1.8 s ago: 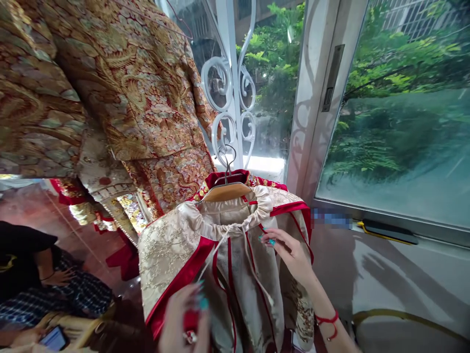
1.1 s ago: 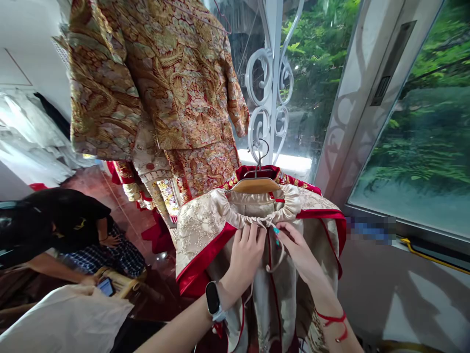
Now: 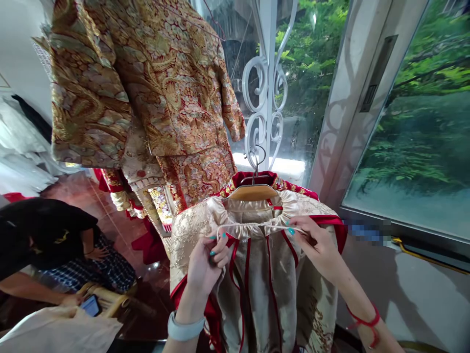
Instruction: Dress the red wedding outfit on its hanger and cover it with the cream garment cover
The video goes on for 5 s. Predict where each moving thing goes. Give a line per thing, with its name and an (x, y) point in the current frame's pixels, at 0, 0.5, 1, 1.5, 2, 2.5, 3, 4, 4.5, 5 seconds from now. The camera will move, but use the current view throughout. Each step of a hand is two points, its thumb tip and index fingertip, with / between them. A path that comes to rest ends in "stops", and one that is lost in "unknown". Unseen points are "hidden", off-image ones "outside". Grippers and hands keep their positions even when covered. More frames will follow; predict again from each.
left hand: (221, 236)/(220, 241) (253, 224)/(260, 208) (257, 227)/(269, 216) (245, 228)/(250, 233) (241, 233)/(239, 236) (249, 253)/(244, 251) (253, 251)/(240, 254) unknown
right hand: (292, 232)/(283, 228) (263, 212)/(258, 215) (258, 226)/(256, 231) (282, 217)/(273, 223) (289, 218)/(286, 225) (294, 223)/(298, 238) (305, 214)/(307, 221) (332, 219)/(318, 205) (330, 217)/(313, 203) (299, 198)/(293, 201)

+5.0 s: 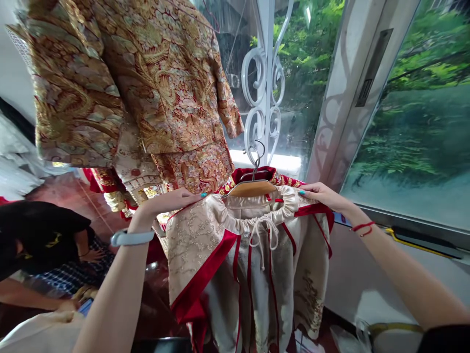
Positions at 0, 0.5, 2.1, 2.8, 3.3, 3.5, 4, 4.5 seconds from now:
left hand: (203, 199)/(187, 199) (214, 195)/(207, 205) (172, 226)/(172, 221) (169, 229)/(175, 204) (185, 223)/(179, 199) (184, 228)/(187, 205) (234, 237)/(230, 201) (279, 189)/(282, 186)
right hand: (298, 193)/(292, 196) (302, 187)/(301, 188) (316, 203)/(310, 194) (342, 224)/(329, 205) (341, 224)/(328, 205) (363, 220)/(343, 206) (342, 222)/(347, 198) (328, 211)/(323, 193)

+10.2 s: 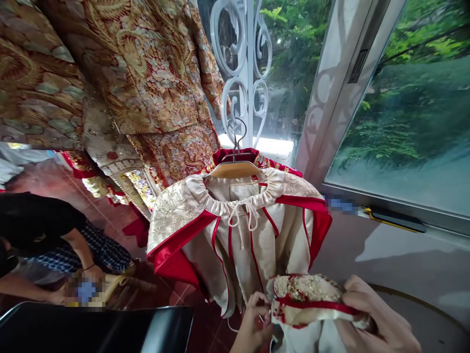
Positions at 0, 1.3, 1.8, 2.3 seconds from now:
cream drawstring garment with red trim: (242, 243) (242, 243) (245, 246) (255, 245)
cream and gold sequined jacket: (312, 309) hidden (91, 309) (121, 247)
right hand: (337, 299)/(346, 322) (276, 270)/(267, 248) (290, 190)/(281, 176) (295, 187)/(286, 187)

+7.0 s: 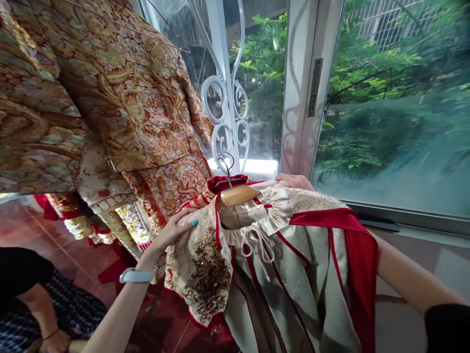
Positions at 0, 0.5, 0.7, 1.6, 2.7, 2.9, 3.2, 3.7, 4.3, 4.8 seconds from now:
cream drawstring garment with red trim: (286, 275) (286, 275) (286, 275) (277, 268) (251, 287) stops
cream and gold sequined jacket: (202, 260) (202, 264) (201, 256) (198, 238) (217, 241) (217, 245) (224, 247) (229, 249) (225, 247) (231, 242)
left hand: (194, 224)/(196, 215) (195, 228)/(190, 212) (192, 228)/(188, 216) (310, 226)/(320, 211) (293, 201)/(295, 196) unknown

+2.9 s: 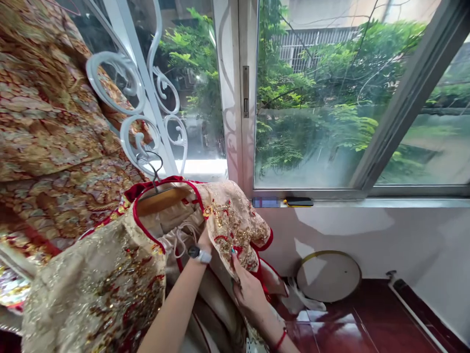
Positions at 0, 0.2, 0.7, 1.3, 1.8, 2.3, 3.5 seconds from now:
cream and gold sequined jacket: (151, 270) (159, 269) (166, 270) (163, 268) (170, 259) (182, 256) (170, 262)
right hand: (238, 292)/(230, 259) (243, 272)/(229, 256) (228, 204)/(222, 191) (236, 197)/(228, 191) (239, 271)/(249, 253) (246, 273)/(248, 265) (229, 210)/(227, 196)

